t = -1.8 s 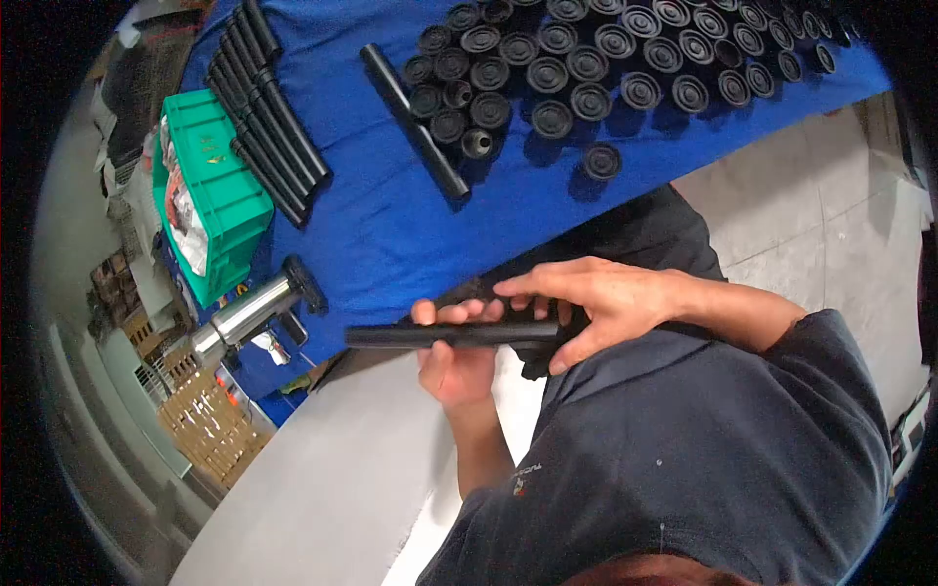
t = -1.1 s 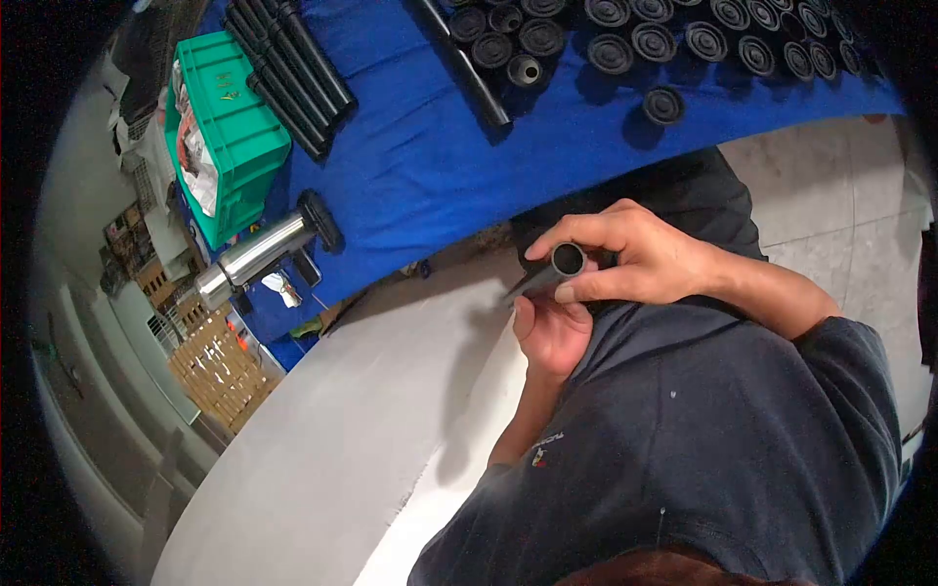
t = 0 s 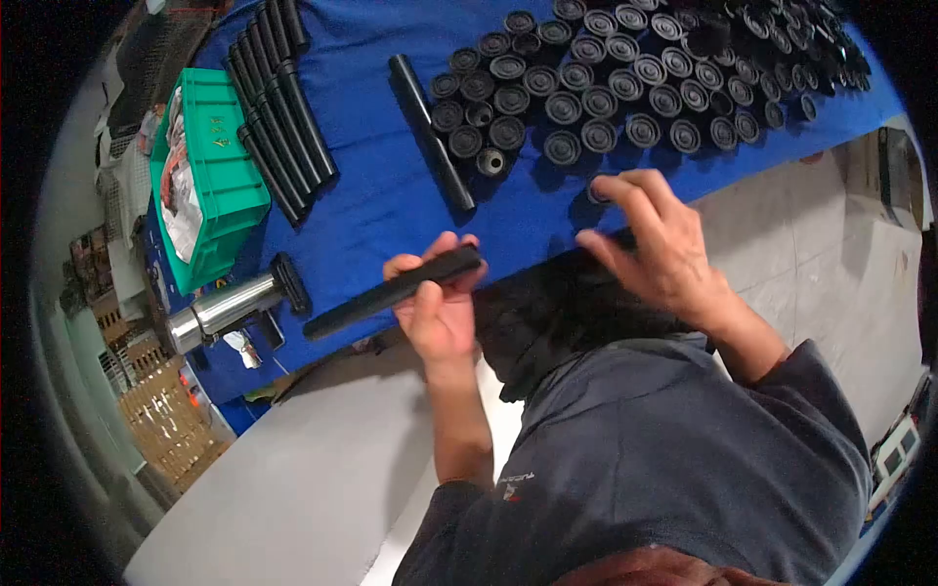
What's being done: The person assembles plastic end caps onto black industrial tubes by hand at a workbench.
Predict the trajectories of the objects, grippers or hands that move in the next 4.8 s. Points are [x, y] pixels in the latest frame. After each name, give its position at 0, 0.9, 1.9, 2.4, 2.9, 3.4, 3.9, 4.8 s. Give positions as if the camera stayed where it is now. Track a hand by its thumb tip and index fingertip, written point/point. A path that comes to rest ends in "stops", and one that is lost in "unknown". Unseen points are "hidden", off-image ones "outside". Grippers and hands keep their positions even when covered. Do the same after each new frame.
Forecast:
black plastic tube: [396, 290] [388, 266] [403, 257] [430, 248] [435, 250] [438, 252] [444, 258] [438, 260]
black plastic end cap: [601, 190] [569, 212] [516, 233] [546, 229] [558, 236] [547, 242] [553, 251] [545, 251]
left hand: [427, 289]/[410, 256] [416, 269]/[405, 237] [459, 248]/[435, 228] [397, 265]/[392, 222] [414, 256]/[408, 230] [415, 265]/[407, 234] stops
right hand: [582, 245]/[599, 189] [570, 236]/[566, 188] [507, 253]/[494, 212] [534, 259]/[529, 216] [523, 263]/[518, 223] [522, 262]/[516, 225] [519, 276]/[516, 234] [511, 283]/[515, 251]

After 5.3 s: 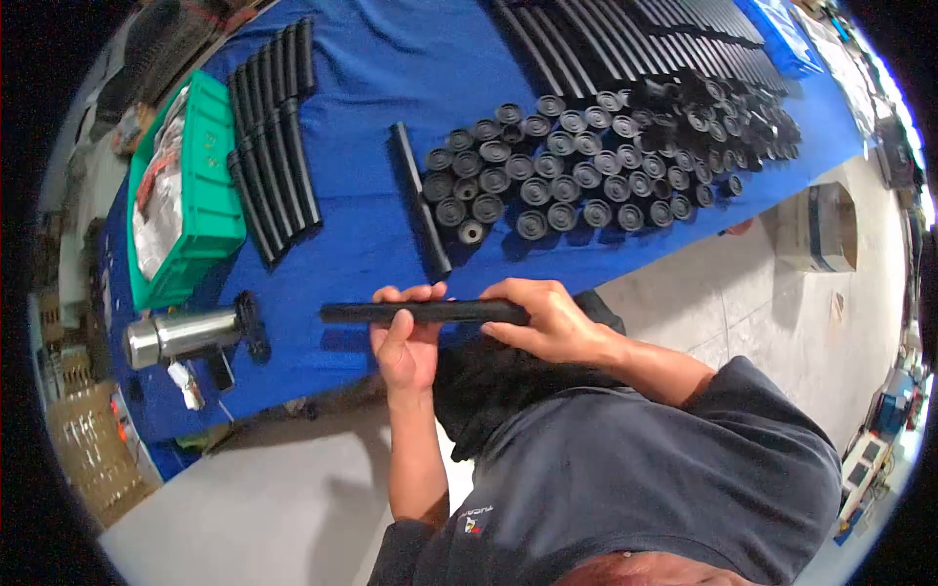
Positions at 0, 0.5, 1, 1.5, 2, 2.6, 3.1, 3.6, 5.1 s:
right hand: [489, 329]/[485, 297] [487, 327]/[484, 294] [491, 326]/[490, 301] [491, 328]/[487, 302] [490, 324]/[487, 291] [496, 338]/[494, 315] [493, 336]/[491, 300] [500, 340]/[491, 273] [499, 335]/[496, 312]

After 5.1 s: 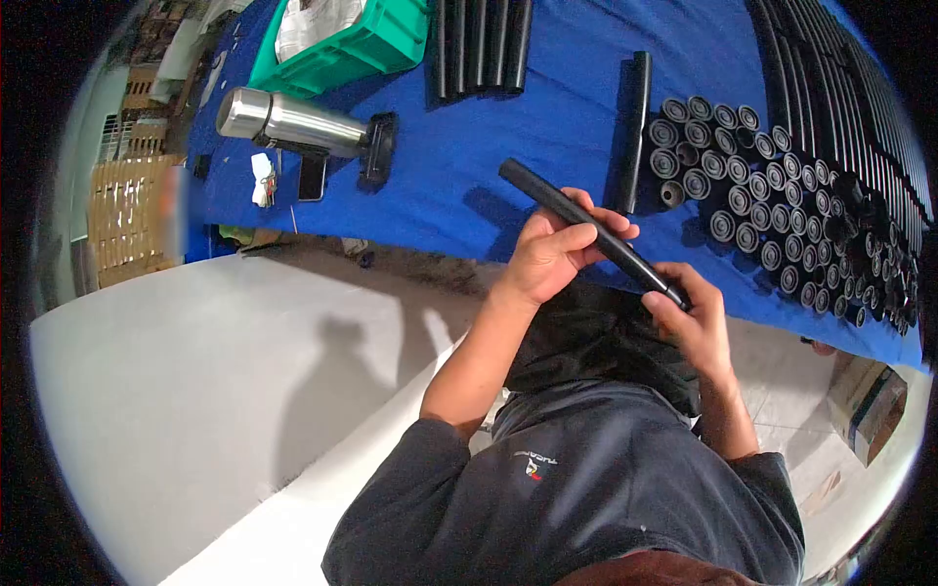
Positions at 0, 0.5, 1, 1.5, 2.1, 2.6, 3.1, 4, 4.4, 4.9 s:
black plastic end cap: [677, 296] [672, 296] [678, 295] [682, 298] [680, 299] [686, 290] [684, 286] [684, 279] [681, 280] [665, 264]
left hand: [590, 229]/[589, 203] [587, 225]/[590, 199] [588, 224]/[591, 197] [587, 227]/[588, 203] [588, 229]/[591, 202] [586, 230]/[590, 196] [587, 227]/[593, 198] [574, 219]/[587, 194] [580, 225]/[586, 202] [548, 207]/[565, 190]
right hand: [646, 303]/[650, 280] [648, 295]/[661, 264] [652, 288]/[663, 259] [655, 298]/[652, 278] [652, 299]/[653, 277] [654, 293]/[660, 265] [655, 291]/[670, 259] [658, 304]/[667, 251] [648, 280]/[660, 254] [647, 308]/[674, 225]

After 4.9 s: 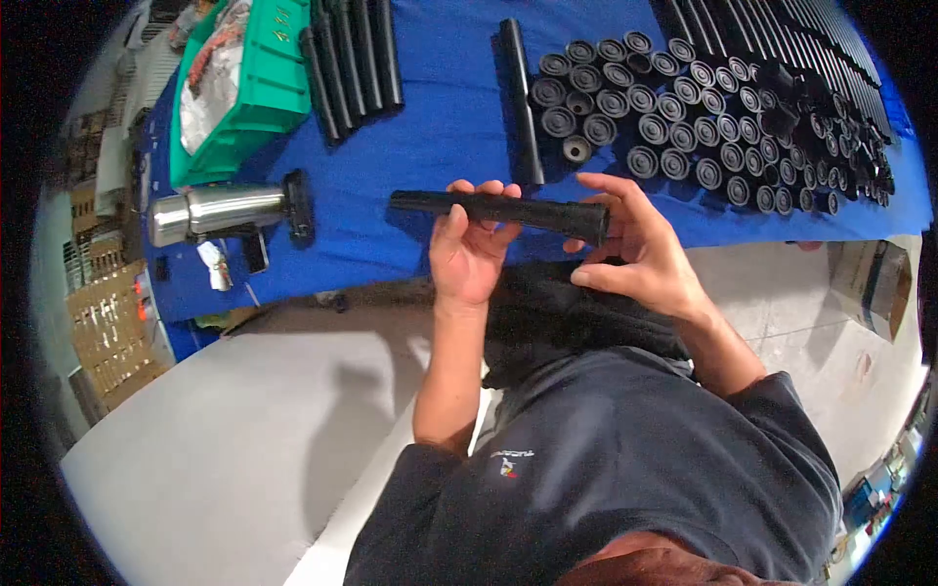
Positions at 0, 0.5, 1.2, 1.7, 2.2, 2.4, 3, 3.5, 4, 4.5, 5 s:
black plastic tube: [495, 208] [503, 254] [526, 279] [516, 214] [506, 211] [512, 230] [415, 43] [415, 60] [411, 58] [410, 33] [410, 33]
black plastic end cap: [589, 223] [566, 201] [608, 205] [605, 244] [613, 229] [614, 233] outside [407, 5] [403, 5] outside outside
left hand: [451, 210]/[462, 187] [444, 273]/[477, 241] [498, 313]/[504, 262] [468, 208]/[496, 190] [421, 207]/[435, 172] [441, 221]/[391, 176] [422, 85]/[395, 54] [425, 17]/outside [425, 10]/outside [347, 35]/[333, 25] [438, 91]/[414, 62]
right hand: [575, 276]/[579, 181] [578, 248]/[569, 188] [610, 239]/[596, 190] [591, 259]/[602, 218] [586, 246]/[590, 214] [590, 250]/[590, 219] [605, 241]/[595, 189] [609, 231]/[597, 202] [610, 225]/[597, 202] stops

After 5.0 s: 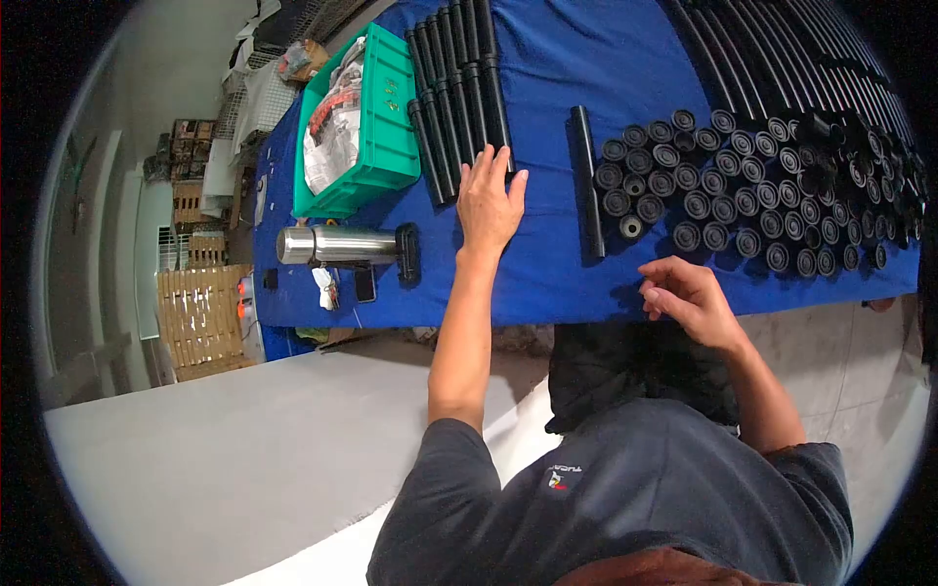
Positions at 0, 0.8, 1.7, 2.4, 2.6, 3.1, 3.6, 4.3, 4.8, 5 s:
black plastic tube: [589, 182] [589, 182] [589, 182] [589, 182] [589, 182] [589, 182] [589, 182] [589, 182] [589, 182] [570, 190]
left hand: [522, 173]/[502, 147] [512, 133]/[507, 110] [503, 109]/[502, 90] [472, 147]/[442, 132] [473, 146]/[443, 133] [477, 140]/[445, 130] [516, 119]/[505, 94] [511, 115]/[491, 90] [573, 167]/[584, 152] [575, 175]/[556, 162]

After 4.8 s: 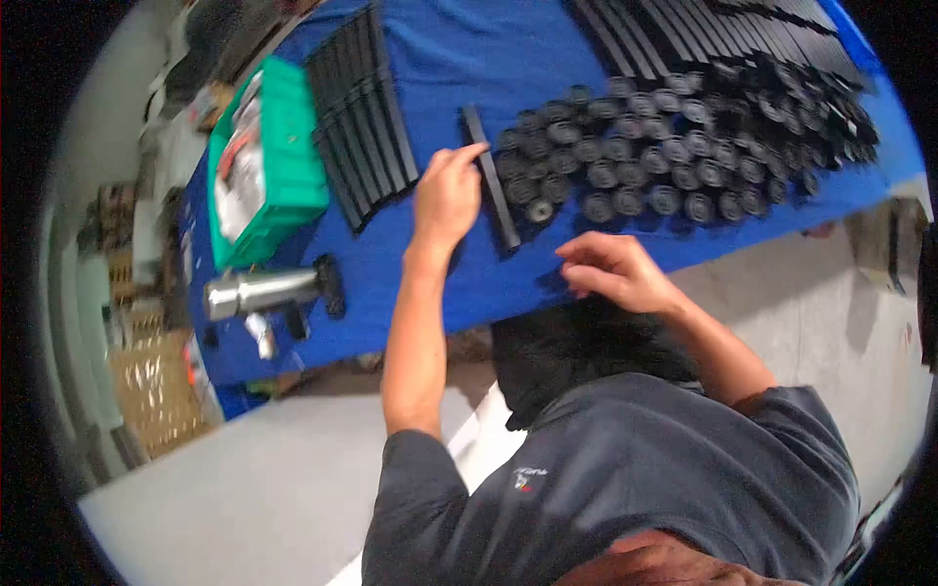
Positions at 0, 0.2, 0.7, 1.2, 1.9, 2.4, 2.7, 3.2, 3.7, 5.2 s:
black plastic tube: [491, 177] [475, 186] [475, 239] [471, 238] [472, 238] [477, 255] [508, 310] [539, 321] [492, 339] [519, 357]
black plastic end cap: hidden hidden hidden [735, 109] [566, 246] stops
left hand: [471, 163]/[480, 146] [476, 171]/[455, 162] [474, 229]/[469, 203] [472, 230]/[467, 206] [471, 226]/[466, 203] [484, 241]/[475, 221] [496, 309]/[482, 285] [529, 345]/[522, 319] [513, 354]/[504, 328] [485, 374]/[514, 348]
right hand: [570, 273]/[561, 258] [573, 277]/[563, 261] [734, 122]/[755, 105] [723, 125]/[742, 89] [562, 262]/[570, 220] [562, 332]/[547, 299] [547, 339]/[533, 302] [566, 328]/[553, 287] [557, 355]/[540, 304] [549, 364]/[534, 337]

